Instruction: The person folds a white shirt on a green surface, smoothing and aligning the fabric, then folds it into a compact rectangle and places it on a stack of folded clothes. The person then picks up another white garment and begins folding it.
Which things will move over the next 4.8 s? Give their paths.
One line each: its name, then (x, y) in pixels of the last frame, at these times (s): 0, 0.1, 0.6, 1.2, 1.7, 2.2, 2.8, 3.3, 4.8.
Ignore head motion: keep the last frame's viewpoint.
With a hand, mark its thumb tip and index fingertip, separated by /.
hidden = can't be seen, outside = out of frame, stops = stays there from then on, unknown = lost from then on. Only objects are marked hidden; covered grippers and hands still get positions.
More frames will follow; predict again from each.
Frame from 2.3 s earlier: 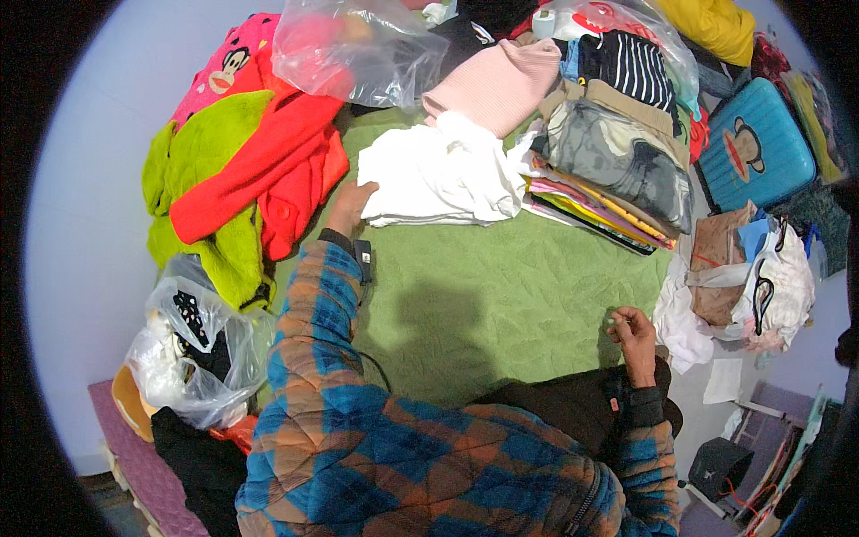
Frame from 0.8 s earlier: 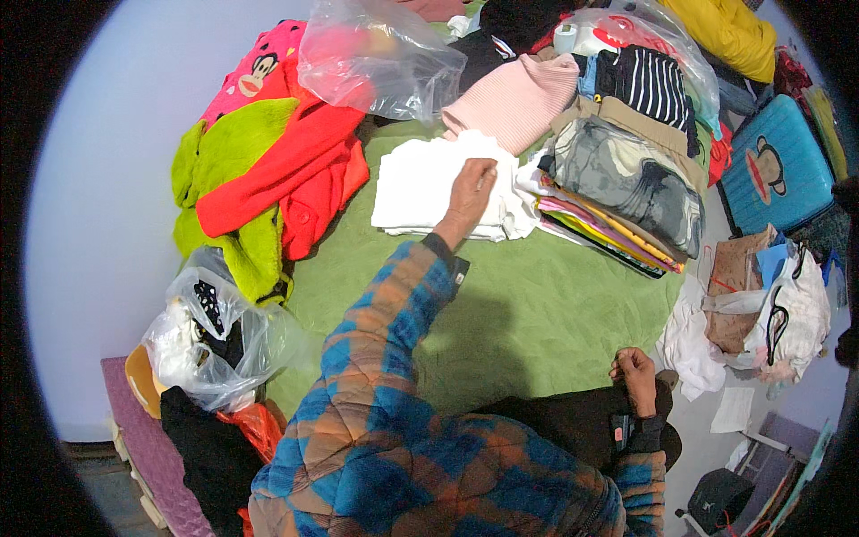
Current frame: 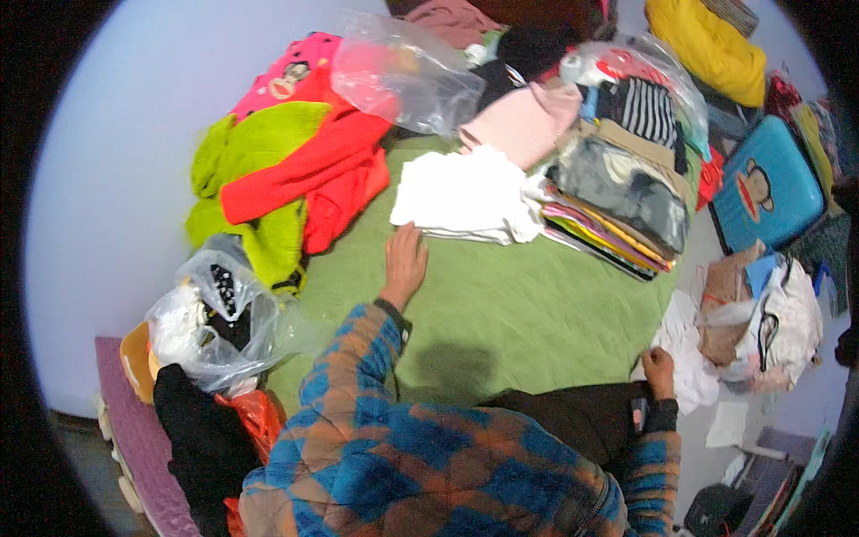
left hand: (424, 250)/(417, 232) (397, 279)/(387, 262) (384, 338)/(371, 321) (375, 343)/(364, 321) (359, 330)/(349, 312) (365, 320)/(347, 305) (367, 317)/(347, 301) (372, 306)/(353, 295) (374, 306)/(354, 294)
right hand: (646, 356)/(648, 359) (648, 369)/(649, 372) (674, 368)/(673, 370) (475, 293)/(506, 289) (595, 306)/(590, 312) (604, 315)/(616, 327) (606, 315)/(616, 327) (612, 315)/(608, 319) (559, 363)/(553, 356)

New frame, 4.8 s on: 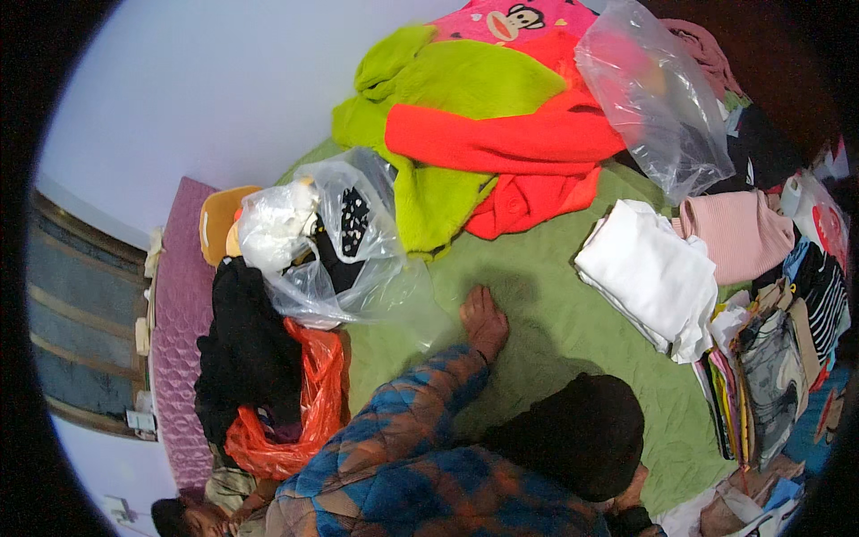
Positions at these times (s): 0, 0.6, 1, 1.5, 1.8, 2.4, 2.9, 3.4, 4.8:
thin white garment: (277, 226) (277, 226) (277, 226) (277, 226) (277, 226) (277, 226) (277, 226) (276, 219) (494, 402)
clear plastic bag of clothes: (336, 244) (336, 244) (336, 244) (332, 253) (316, 239) (337, 246) (323, 251) (340, 248) (340, 248)
left hand: (498, 312)/(486, 288) (500, 310)/(487, 289) (500, 307)/(489, 287) (354, 246)/(359, 242) (383, 155)/(367, 143) (338, 271)/(331, 259) (278, 282)/(255, 275) (294, 251)/(286, 237) (503, 374)/(512, 353)
right hand: (614, 468)/(614, 457) (636, 453)/(624, 450) (636, 452)/(630, 443) (634, 454)/(623, 457) (638, 448)/(626, 453) (641, 450)/(631, 445) (639, 454)/(636, 441) (646, 455)/(636, 439) (639, 453)/(631, 459)

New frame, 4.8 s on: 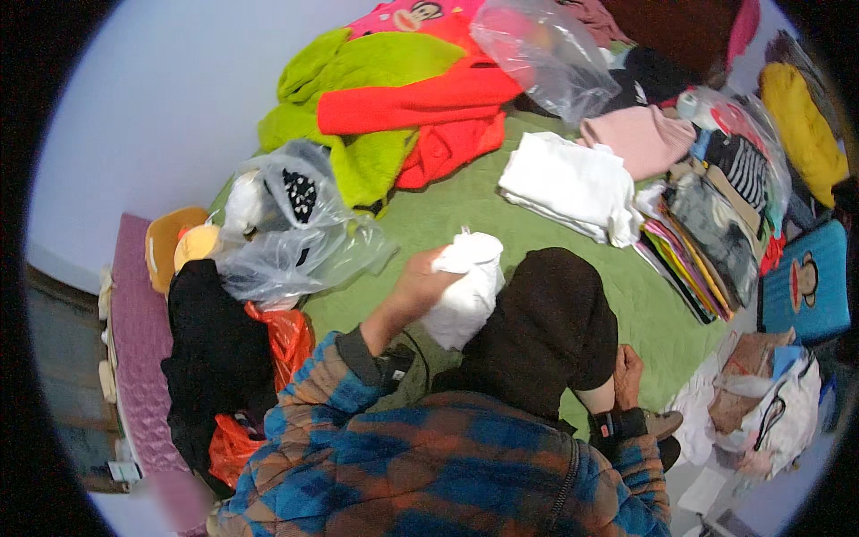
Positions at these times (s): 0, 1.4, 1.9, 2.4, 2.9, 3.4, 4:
thin white garment: (464, 287) (548, 318) (552, 344) (582, 356) (566, 371) (560, 367) (559, 356)
left hand: (464, 269)/(466, 255) (559, 406)/(587, 390) (516, 326)/(516, 306) (455, 313)/(456, 301) (351, 336)/(361, 294) (400, 367)/(400, 351) (541, 418)/(553, 395)
right hand: (621, 347)/(616, 356) (596, 358)/(588, 343) (600, 356)/(592, 350) (679, 369)/(679, 356) (705, 386)/(699, 384) (690, 385)/(689, 376) (612, 417)/(608, 402)

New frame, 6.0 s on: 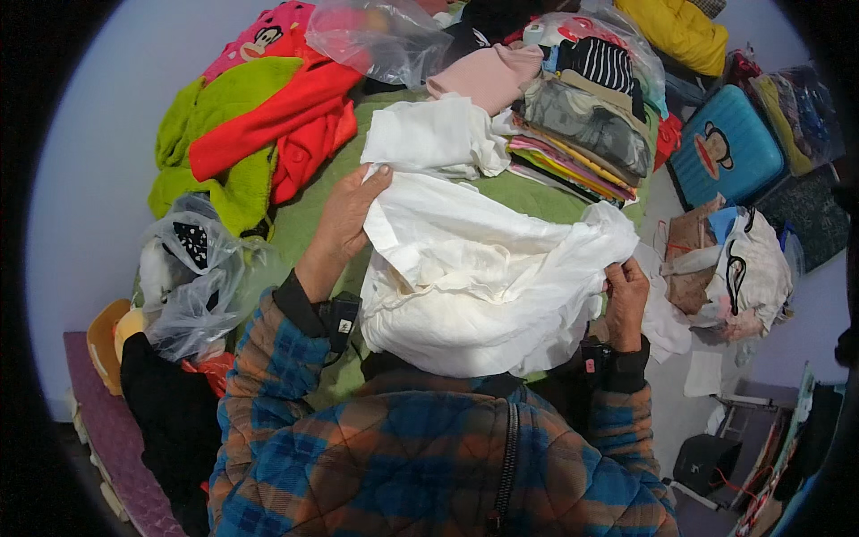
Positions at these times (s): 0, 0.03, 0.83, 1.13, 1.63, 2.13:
thin white garment: (481, 279) (480, 279) (516, 273) (543, 261) (589, 213) (638, 144)
left hand: (390, 170)/(402, 168) (393, 169)/(406, 168) (494, 263)/(495, 223) (481, 250)/(485, 227) (489, 132)/(497, 124) outside
right hand: (610, 264)/(605, 255) (607, 265)/(603, 257) (649, 170)/(639, 154) (706, 158)/(698, 139) (800, 132)/(788, 115) unknown

